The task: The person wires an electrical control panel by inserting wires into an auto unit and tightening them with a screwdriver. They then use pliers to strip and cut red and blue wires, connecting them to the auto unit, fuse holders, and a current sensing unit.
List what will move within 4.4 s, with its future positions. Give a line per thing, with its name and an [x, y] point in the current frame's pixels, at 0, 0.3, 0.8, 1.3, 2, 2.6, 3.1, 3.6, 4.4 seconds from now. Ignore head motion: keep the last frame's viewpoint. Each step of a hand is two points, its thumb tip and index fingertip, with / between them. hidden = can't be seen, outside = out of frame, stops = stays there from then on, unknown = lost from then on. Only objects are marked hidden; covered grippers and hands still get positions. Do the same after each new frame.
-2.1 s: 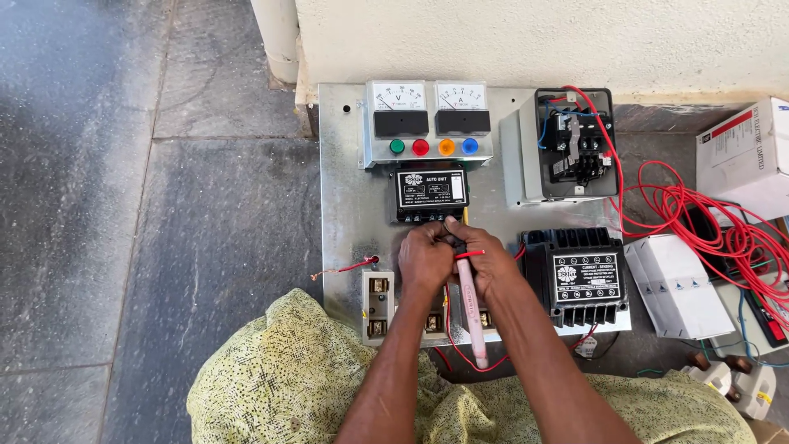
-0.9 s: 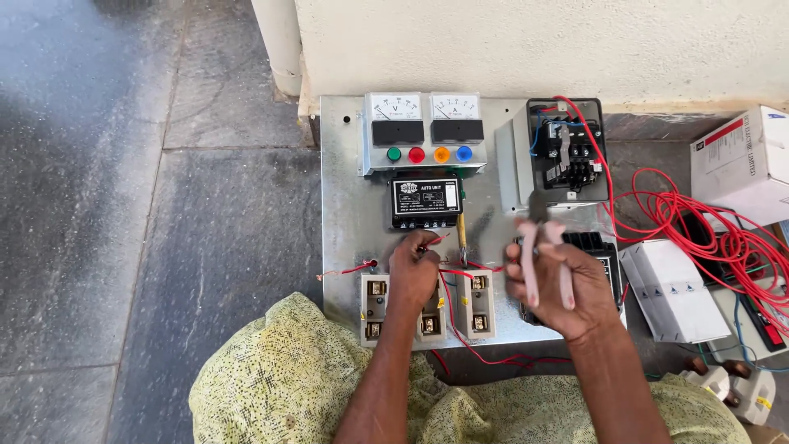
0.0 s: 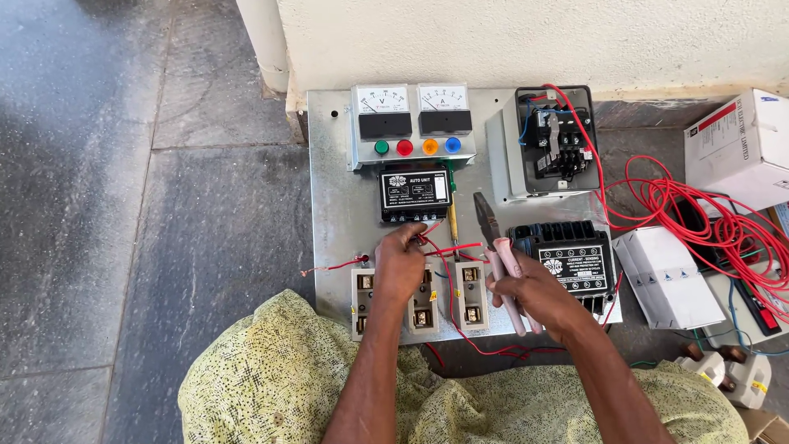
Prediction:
pliers with pink handles: [503, 257] [501, 256] [493, 228] [446, 235] [464, 254] [431, 292] [443, 290] [430, 283] [379, 282]
short thick red wire: [454, 248] [454, 248] [452, 243] [440, 271] [449, 266] [430, 258] stops
left hand: [409, 244]/[421, 224] [413, 246]/[425, 229] [412, 247]/[424, 230] [414, 236]/[422, 230] [423, 237]/[432, 227] [426, 239]/[428, 231] [424, 245]/[431, 230] [427, 237]/[434, 228] [425, 237]/[433, 229]
right hand: [495, 286]/[489, 268] [495, 287]/[489, 266] [474, 242]/[474, 229] [432, 260]/[440, 245] [468, 269]/[469, 261] [449, 299]/[446, 302] [462, 292]/[472, 292] [459, 283]/[457, 293] [434, 270]/[436, 268]

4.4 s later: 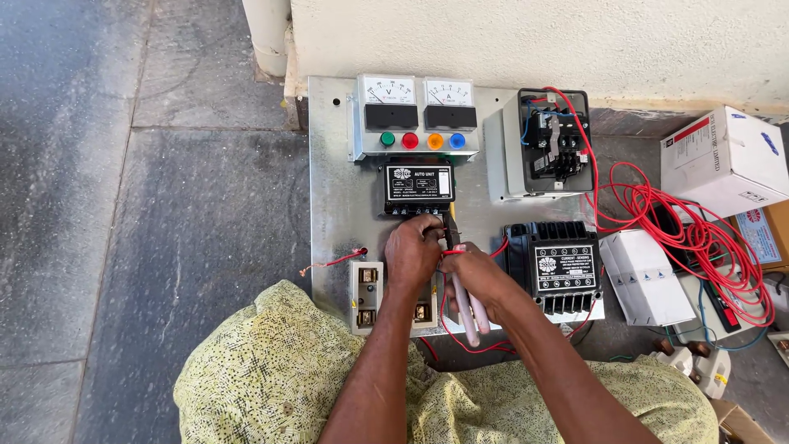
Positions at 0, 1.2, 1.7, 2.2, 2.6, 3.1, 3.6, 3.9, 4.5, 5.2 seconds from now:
pliers with pink handles: [460, 274] [461, 276] [473, 264] [508, 247] [510, 286] stops
left hand: [433, 232]/[441, 224] [435, 232]/[439, 226] [427, 236]/[429, 229] [433, 234]/[441, 233] [420, 210]/[440, 223] [429, 232]/[442, 228] [436, 232]/[440, 228] stops
right hand: [444, 265]/[444, 263] [440, 255]/[444, 264] [458, 248]/[474, 249] [480, 247]/[498, 246] [484, 232]/[490, 224] [447, 235]/[443, 229] [452, 232]/[453, 236] [453, 226]/[449, 244] [463, 247]/[455, 232] [465, 244]/[456, 227]

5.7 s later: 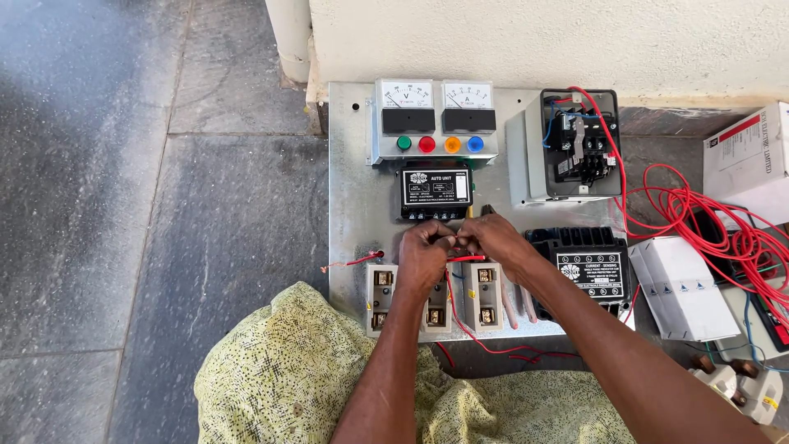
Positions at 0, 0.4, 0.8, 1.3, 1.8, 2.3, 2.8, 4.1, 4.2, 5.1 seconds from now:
right hand: [461, 228]/[461, 244] [477, 244]/[466, 231] [460, 227]/[463, 247] [477, 246]/[465, 233] [480, 227]/[481, 235] [477, 249]/[471, 236] [475, 232]/[474, 230] [464, 233]/[469, 244] [467, 229]/[466, 244] [478, 233]/[486, 233]

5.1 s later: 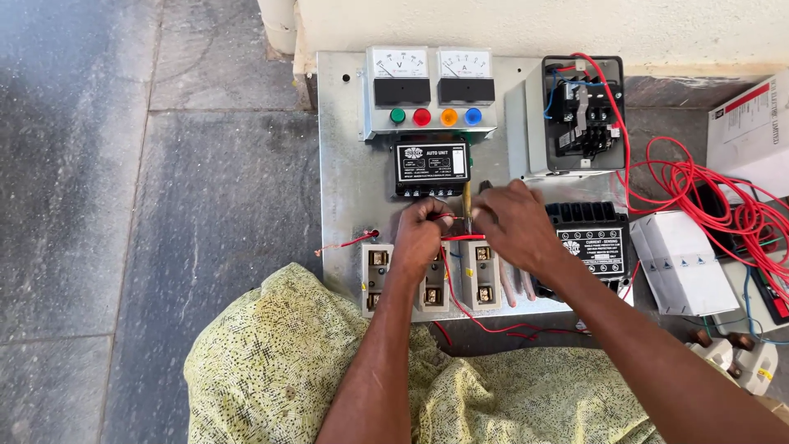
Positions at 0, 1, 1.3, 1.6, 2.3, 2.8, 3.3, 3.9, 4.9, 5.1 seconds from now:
pliers with pink handles: [512, 271] [512, 271] [512, 271] [506, 241] [548, 251] [529, 237] [518, 215] [514, 213] [529, 222] [520, 213]
right hand: [475, 217]/[482, 216] [474, 231]/[464, 215] [486, 196]/[486, 211] [488, 225]/[512, 216] [538, 232]/[506, 231] [527, 268]/[516, 236] [548, 233]/[526, 190] [548, 229]/[529, 192] [539, 247]/[532, 214] [556, 234]/[533, 188]

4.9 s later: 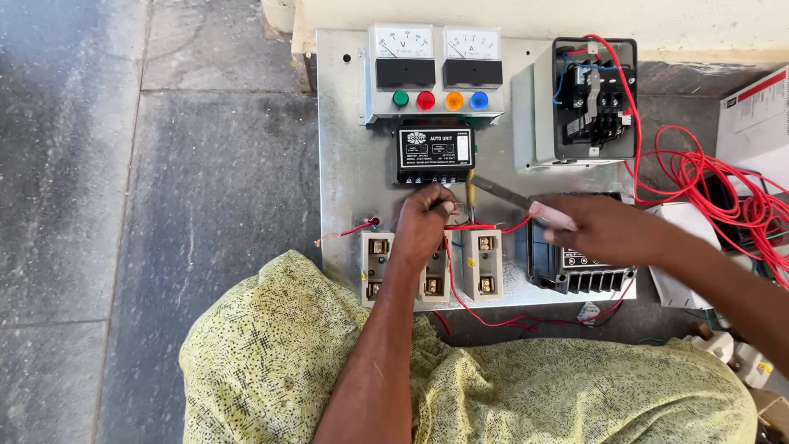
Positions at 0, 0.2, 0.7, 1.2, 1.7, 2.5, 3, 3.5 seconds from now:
pliers with pink handles: [542, 212] [533, 201] [534, 220] [543, 215] [523, 211] [528, 211] [532, 210] [538, 240]
right hand: [548, 238]/[542, 205] [566, 226]/[544, 178] [553, 244]/[552, 220] [549, 242]/[543, 199] [561, 234]/[550, 198] [561, 236]/[543, 193] [566, 227]/[558, 193] [543, 242]/[533, 252]

